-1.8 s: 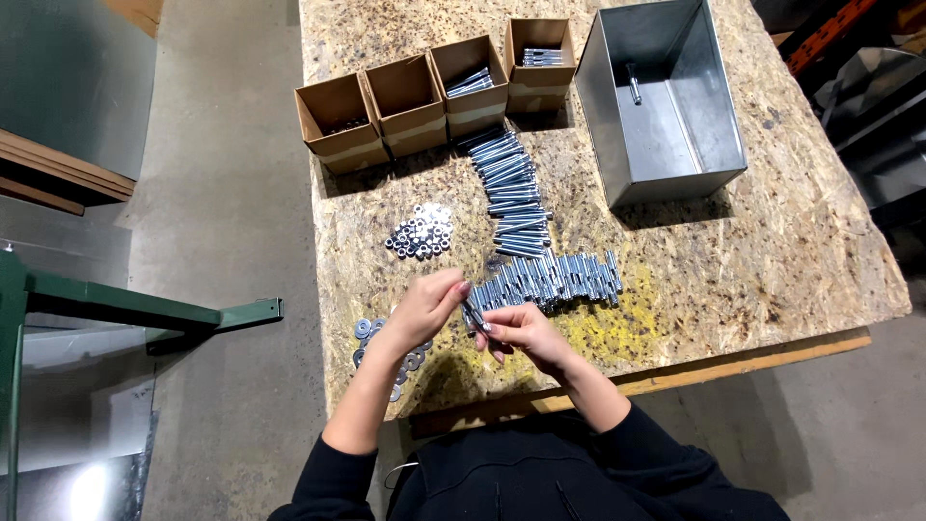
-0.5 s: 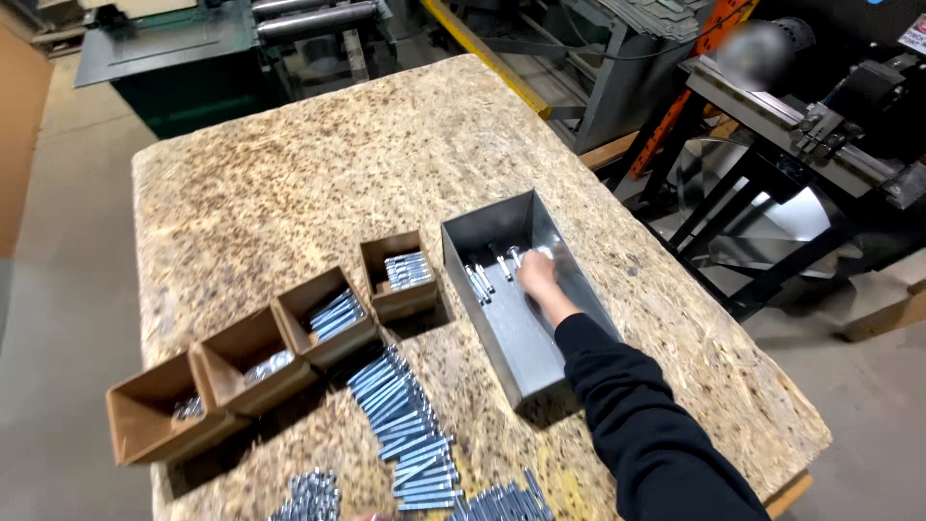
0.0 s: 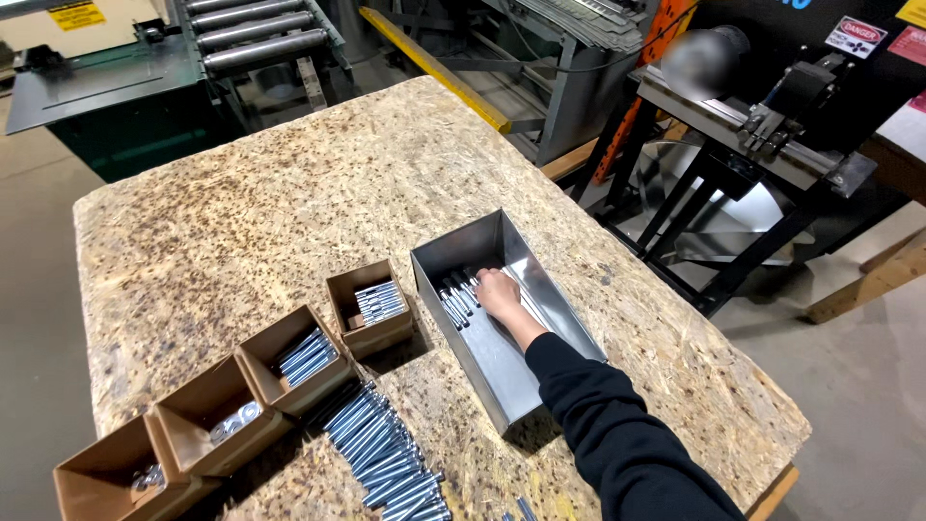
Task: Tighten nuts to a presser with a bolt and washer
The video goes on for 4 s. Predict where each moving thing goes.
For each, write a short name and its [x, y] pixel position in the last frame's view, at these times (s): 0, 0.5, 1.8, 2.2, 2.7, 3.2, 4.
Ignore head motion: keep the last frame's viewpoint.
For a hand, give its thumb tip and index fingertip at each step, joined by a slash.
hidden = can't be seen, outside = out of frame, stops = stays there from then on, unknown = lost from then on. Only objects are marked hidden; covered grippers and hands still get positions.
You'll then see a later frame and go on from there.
long steel bolt: hidden hidden [389, 466] [423, 456] outside outside outside
right hand: [480, 288]/[482, 279] [499, 313]/[494, 304] [408, 467]/[411, 454] [448, 461]/[449, 449] outside outside outside

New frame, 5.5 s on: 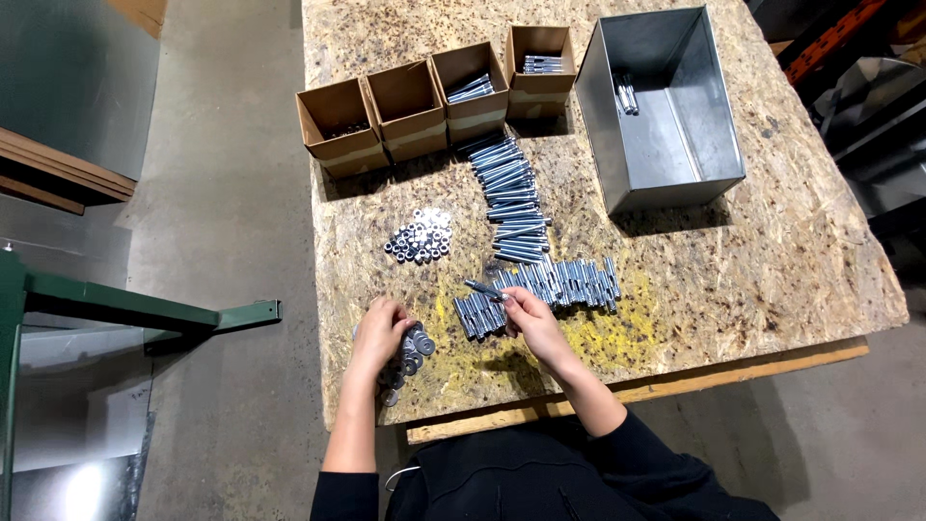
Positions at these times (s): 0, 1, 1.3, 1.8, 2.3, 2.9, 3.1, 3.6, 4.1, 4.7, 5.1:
flat steel washer: hidden [444, 283] [468, 287] [471, 284] [470, 285] [462, 293] [464, 297] [456, 298] [455, 298] [469, 297] [468, 298]
small hex nut: hidden hidden hidden [392, 255] [405, 267] [452, 291] [458, 296] [448, 296] [448, 297] [462, 297] [462, 296]
left hand: [414, 326]/[405, 322] [439, 293]/[439, 276] [465, 303]/[464, 284] [407, 267]/[398, 256] [420, 278]/[413, 273] [453, 297]/[457, 286] [456, 296]/[462, 295] [447, 282]/[451, 312] [445, 280]/[452, 321] [466, 303]/[467, 289] [465, 299]/[466, 289]

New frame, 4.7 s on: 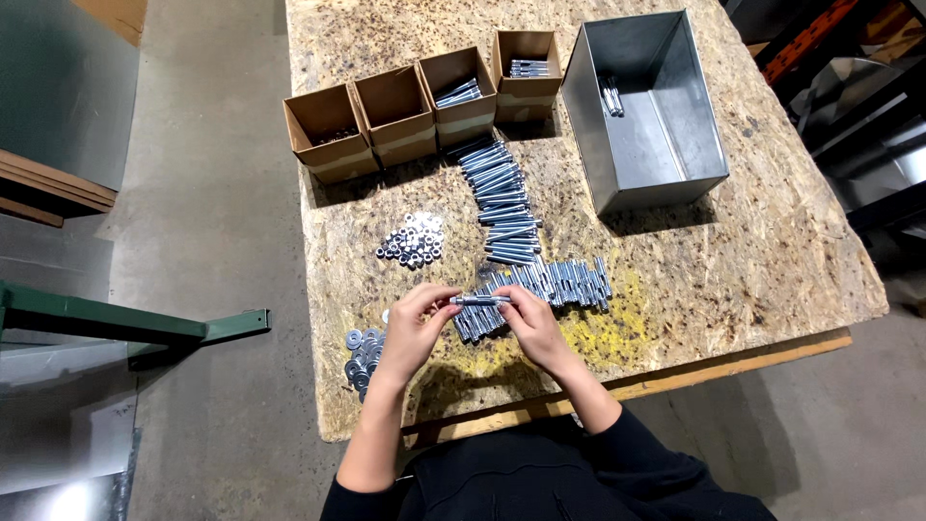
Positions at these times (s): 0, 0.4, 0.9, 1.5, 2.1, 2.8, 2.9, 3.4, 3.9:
left hand: [460, 305]/[461, 291] [459, 301]/[460, 291] [446, 289]/[449, 321] [453, 303]/[451, 298] [454, 316]/[456, 293] [452, 304]/[460, 297] [456, 306]/[457, 282] [464, 304]/[459, 313] [469, 304]/[465, 322]
right hand: [500, 305]/[490, 300] [497, 307]/[484, 303] [492, 310]/[482, 305] [498, 306]/[489, 304] [492, 312]/[479, 309] [492, 311]/[480, 308] [494, 311]/[482, 307] [498, 313]/[487, 309] [504, 312]/[496, 324]

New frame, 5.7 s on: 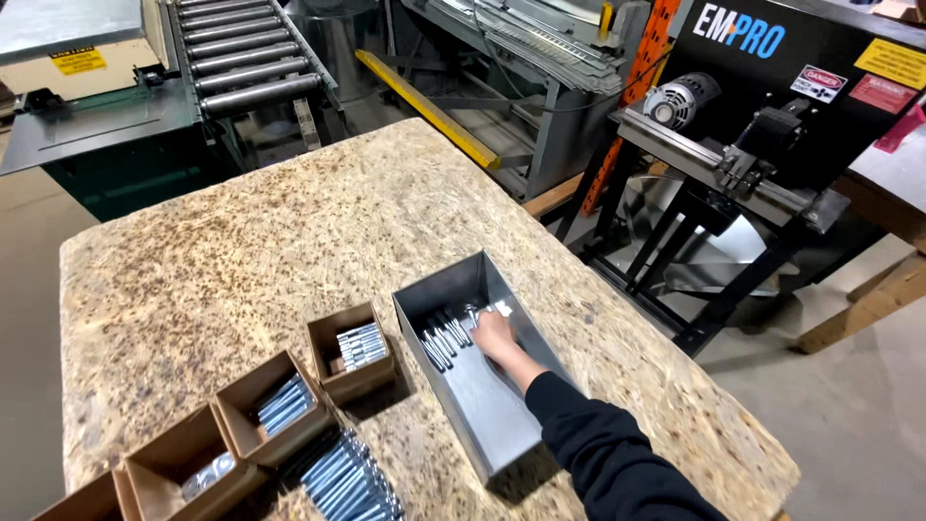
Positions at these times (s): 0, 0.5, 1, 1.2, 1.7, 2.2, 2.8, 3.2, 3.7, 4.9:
long steel bolt: hidden hidden hidden hidden hidden hidden [344, 493] [360, 487] outside outside
right hand: [471, 330]/[479, 328] [467, 324]/[475, 317] [499, 370]/[496, 368] [509, 436]/[502, 432] outside [367, 498]/[366, 473] [357, 479]/[369, 468] [377, 463]/[378, 462] outside outside

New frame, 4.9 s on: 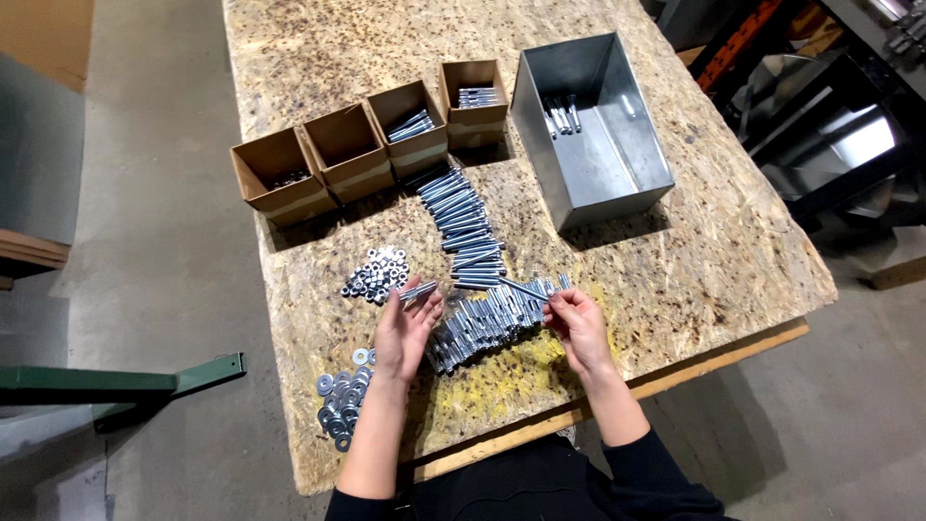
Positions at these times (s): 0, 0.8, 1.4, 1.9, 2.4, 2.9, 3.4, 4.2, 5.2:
long steel bolt: [525, 289] [462, 309] [443, 319] [455, 315] [426, 338] [394, 367] [381, 367] [401, 340] [450, 324]
steel anchor sleeve: [418, 291] [409, 307] [440, 318] [458, 316] [429, 339] [398, 367] [385, 367] [409, 337] [453, 325]
flat steel washer: hidden hidden hidden hidden hidden [322, 377] [325, 382] [375, 341] [436, 320]
left hand: [398, 291]/[421, 278] [409, 302]/[415, 300] [444, 327]/[433, 311] [363, 379]/[349, 361] [331, 397]/[313, 387] [333, 377]/[323, 378] [339, 377]/[332, 379] [372, 349]/[371, 332] [393, 319]/[393, 313]
right hand: [552, 294]/[555, 297] [486, 309]/[488, 309] [466, 321]/[457, 323] [479, 318]/[467, 323] [450, 335]/[441, 341] [417, 360]/[410, 366] [405, 361]/[400, 369] [427, 337]/[419, 344] [471, 326]/[463, 329]

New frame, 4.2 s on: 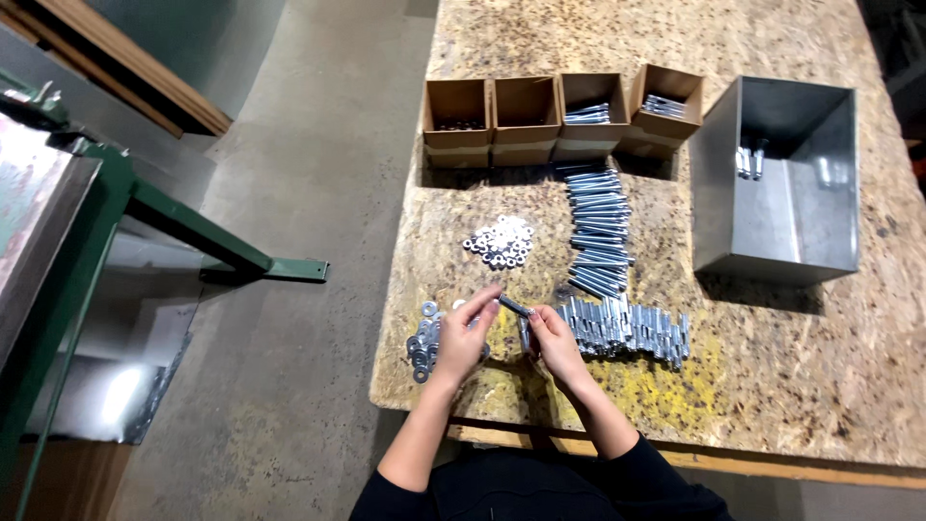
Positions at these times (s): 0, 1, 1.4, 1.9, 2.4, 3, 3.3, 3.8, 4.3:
long steel bolt: [515, 307] [563, 312] [552, 319] [551, 321] [560, 322] [561, 324] stops
steel anchor sleeve: [517, 308] [566, 314] [555, 322] [554, 324] stops
flat steel washer: [499, 297] [552, 303] [538, 313] [536, 315] [543, 314] [543, 316] stops
small hex nut: hidden [510, 278] [530, 305] [527, 309] [542, 311] [544, 314] stops
left hand: [494, 303]/[499, 287] [510, 285]/[512, 280] [526, 301]/[534, 301] [526, 301]/[532, 300] [538, 309]/[542, 305] [539, 323]/[547, 311] [537, 314]/[542, 307] [535, 317]/[543, 310] [543, 319]/[537, 327]
right hand: [534, 315]/[523, 318] [584, 322]/[574, 322] [577, 333]/[566, 331] [576, 334]/[564, 333] [581, 335]/[569, 332] [577, 335]/[566, 332] stops

